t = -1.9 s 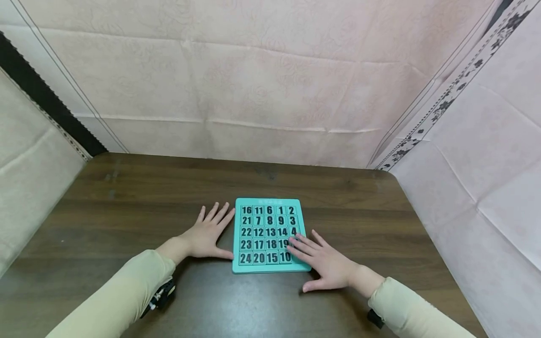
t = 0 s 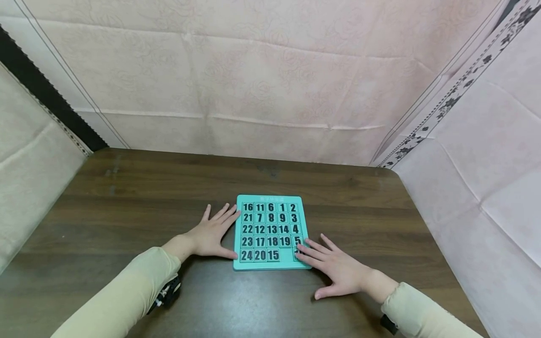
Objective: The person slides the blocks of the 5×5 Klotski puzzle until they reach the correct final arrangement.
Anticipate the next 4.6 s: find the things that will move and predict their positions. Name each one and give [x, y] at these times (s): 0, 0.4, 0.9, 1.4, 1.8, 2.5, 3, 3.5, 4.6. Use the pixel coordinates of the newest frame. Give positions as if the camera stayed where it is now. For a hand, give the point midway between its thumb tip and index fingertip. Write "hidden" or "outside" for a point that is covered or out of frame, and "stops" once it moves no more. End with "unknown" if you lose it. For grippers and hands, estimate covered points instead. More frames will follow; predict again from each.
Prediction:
teal number 15 tile: [273, 255] [273, 255] [273, 255] [280, 255] [286, 256] hidden hidden hidden hidden
right hand: [301, 274] [287, 273] [278, 277] [285, 277] [290, 276] [279, 275] [267, 277] stops

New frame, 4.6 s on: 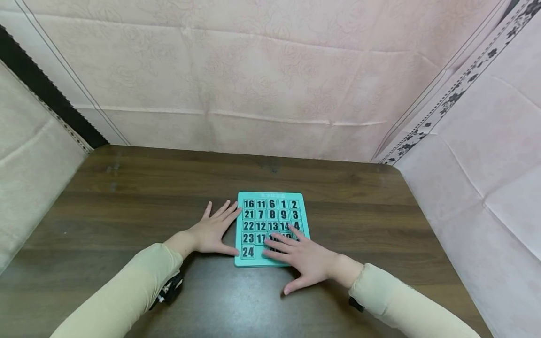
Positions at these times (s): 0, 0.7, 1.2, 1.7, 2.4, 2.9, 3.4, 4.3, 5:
teal number 24 tile: [248, 252] hidden hidden hidden [262, 252] stops
teal number 23 tile: [248, 238] [248, 238] [248, 238] [248, 238] [248, 239] [248, 245] [248, 251] stops

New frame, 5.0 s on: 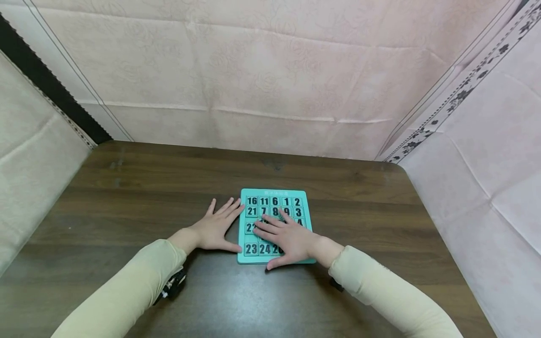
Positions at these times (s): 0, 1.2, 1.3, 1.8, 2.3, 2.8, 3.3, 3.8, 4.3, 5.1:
teal number 21 tile: [252, 211] [252, 211] [252, 211] [252, 212] [252, 215] [252, 219] stops

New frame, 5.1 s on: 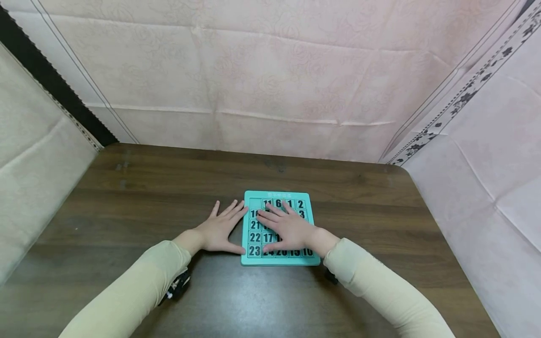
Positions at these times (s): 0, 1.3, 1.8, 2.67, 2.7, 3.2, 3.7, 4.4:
teal number 11 tile: [267, 204] [261, 203] [259, 203] stops
teal number 6 tile: [278, 203] hidden hidden [278, 203] [278, 203] [272, 202] [267, 203] [266, 203]

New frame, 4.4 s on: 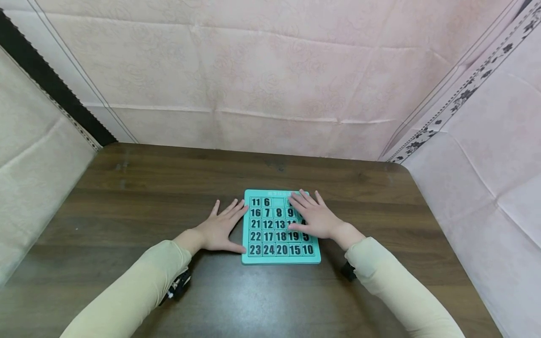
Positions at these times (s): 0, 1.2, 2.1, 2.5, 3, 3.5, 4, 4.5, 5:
teal number 1 tile: [290, 202] hidden [278, 202] stops

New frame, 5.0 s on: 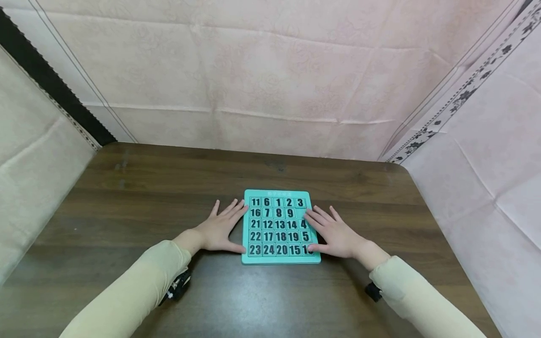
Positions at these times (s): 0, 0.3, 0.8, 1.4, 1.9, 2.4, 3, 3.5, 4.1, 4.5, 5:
teal number 10 tile: [308, 250] [308, 250] [308, 250] [308, 250] [308, 250] [308, 250] [308, 250] [308, 250] [307, 245] [306, 239] [305, 236]
teal number 4 tile: [303, 223] [303, 224] [303, 218] [301, 213] stops
teal number 5 tile: [305, 236] [305, 236] [305, 236] [305, 236] [306, 236] [304, 229] [303, 224] stops

